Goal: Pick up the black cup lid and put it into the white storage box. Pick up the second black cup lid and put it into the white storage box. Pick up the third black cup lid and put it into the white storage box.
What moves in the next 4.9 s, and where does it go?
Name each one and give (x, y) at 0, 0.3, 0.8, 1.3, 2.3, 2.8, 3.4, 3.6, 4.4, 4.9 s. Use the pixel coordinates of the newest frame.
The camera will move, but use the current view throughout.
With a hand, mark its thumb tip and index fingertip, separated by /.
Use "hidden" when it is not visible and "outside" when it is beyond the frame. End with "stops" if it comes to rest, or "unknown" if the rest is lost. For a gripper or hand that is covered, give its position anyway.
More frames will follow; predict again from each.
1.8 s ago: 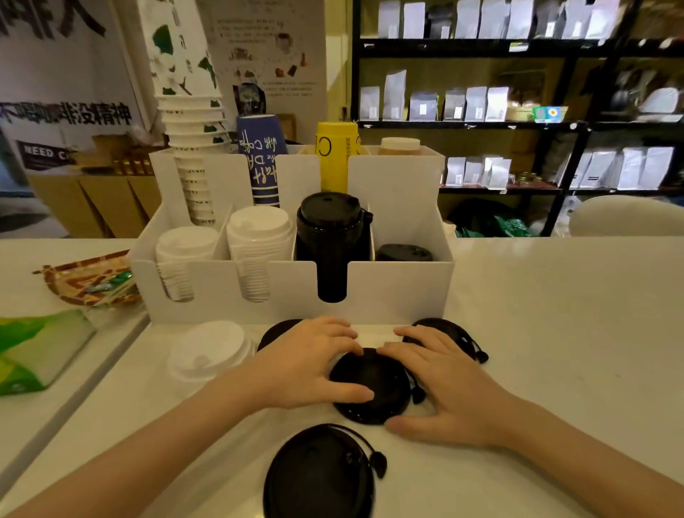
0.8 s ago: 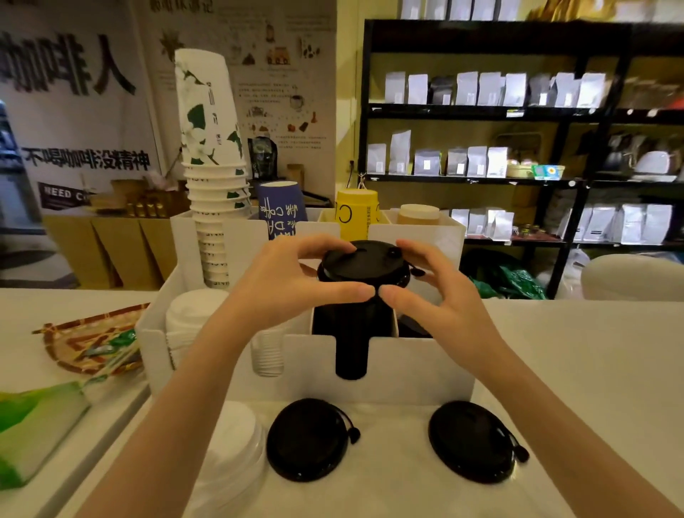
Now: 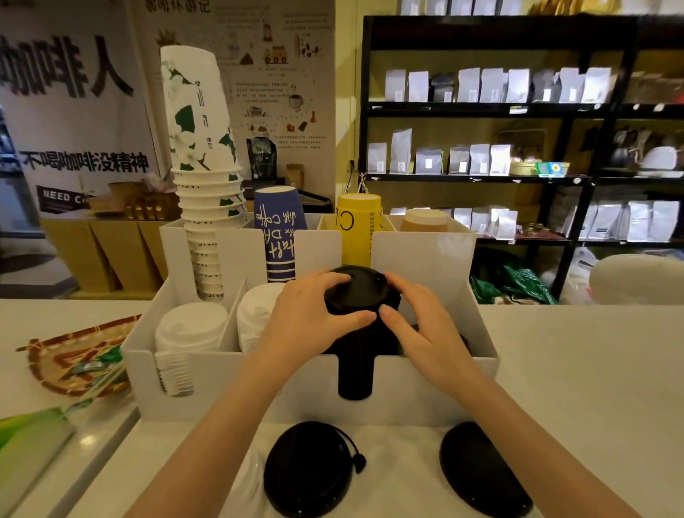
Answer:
black cup lid: (308, 468) (308, 468) (308, 468) (309, 463) (355, 293) (355, 281) (353, 287) (353, 287) (355, 311) (355, 311)
left hand: (375, 312)/(355, 268) (369, 315)/(352, 271) (362, 316)/(347, 275) (325, 470)/(321, 412) (359, 331)/(362, 280) (374, 302)/(353, 264) (361, 310)/(355, 270) (361, 310)/(355, 270) (359, 383)/(338, 317) outside
right hand: (379, 304)/(380, 267) (377, 305)/(383, 270) (322, 496)/(320, 418) (307, 508)/(313, 426) (381, 328)/(381, 258) (380, 294)/(384, 262) (372, 303)/(382, 278) (373, 314)/(385, 278) outside outside

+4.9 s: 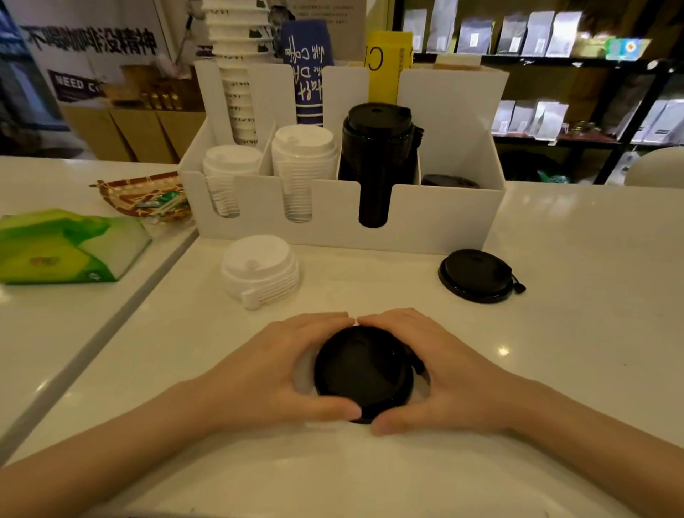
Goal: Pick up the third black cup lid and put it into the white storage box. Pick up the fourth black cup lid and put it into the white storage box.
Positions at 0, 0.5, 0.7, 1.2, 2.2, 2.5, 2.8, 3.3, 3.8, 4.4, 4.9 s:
black cup lid: (363, 372) (375, 307) (396, 224) (405, 70) (386, 97) (385, 100) (401, 95) (401, 95) (401, 95) hidden hidden
black cup lid: (477, 276) (477, 276) (477, 276) (477, 276) (477, 276) (477, 276) (479, 269) (478, 274) (480, 270) (440, 114) (387, 88)
left hand: (366, 415)/(375, 316) (370, 348)/(389, 271) (389, 256)/(411, 193) (399, 105)/(403, 69) (377, 133)/(382, 97) (376, 132)/(380, 99) (407, 134)/(417, 100) (504, 253)/(519, 209) (479, 294)/(490, 258) (445, 127)/(451, 93) (392, 100)/(391, 81)
right hand: (364, 431)/(345, 324) (372, 360)/(362, 267) (394, 272)/(384, 184) (406, 111)/(423, 61) (392, 137)/(412, 91) (462, 199)/(462, 163) (464, 283)/(478, 238) (470, 289)/(477, 252) (471, 292)/(485, 242) (444, 146)/(459, 85) (393, 111)/(419, 66)

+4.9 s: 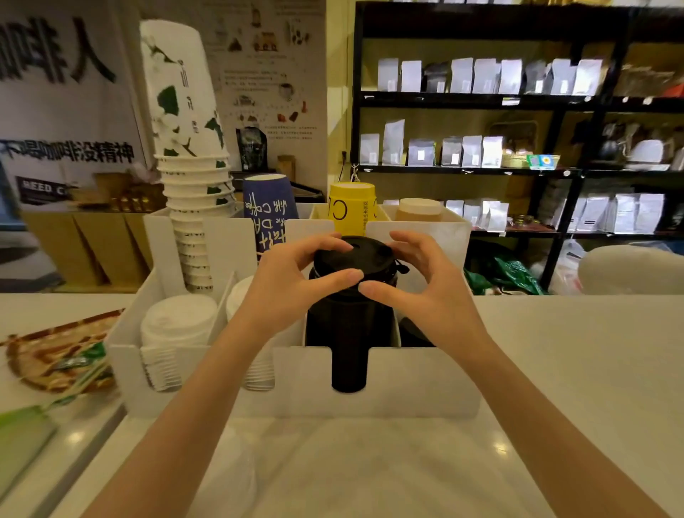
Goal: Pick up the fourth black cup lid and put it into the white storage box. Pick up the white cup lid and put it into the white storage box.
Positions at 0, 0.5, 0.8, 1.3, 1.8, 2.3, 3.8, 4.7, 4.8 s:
short stack of white cup lids: (227, 475) (227, 475) (227, 475) (227, 475) (227, 475) (227, 475) (139, 418) (170, 305) (171, 307)
left hand: (361, 275)/(358, 248) (352, 278)/(351, 255) (349, 285)/(353, 259) (357, 286)/(356, 253) (356, 288)/(354, 258) (267, 305)/(281, 272) (151, 471)/(148, 363) (170, 334)/(158, 276) (171, 336)/(160, 278)
right hand: (363, 285)/(385, 231) (358, 288)/(375, 240) (350, 293)/(369, 247) (368, 294)/(369, 248) (365, 291)/(367, 248) (290, 342)/(303, 276) (190, 384)/(173, 356) (193, 280)/(195, 275) (193, 284)/(196, 279)

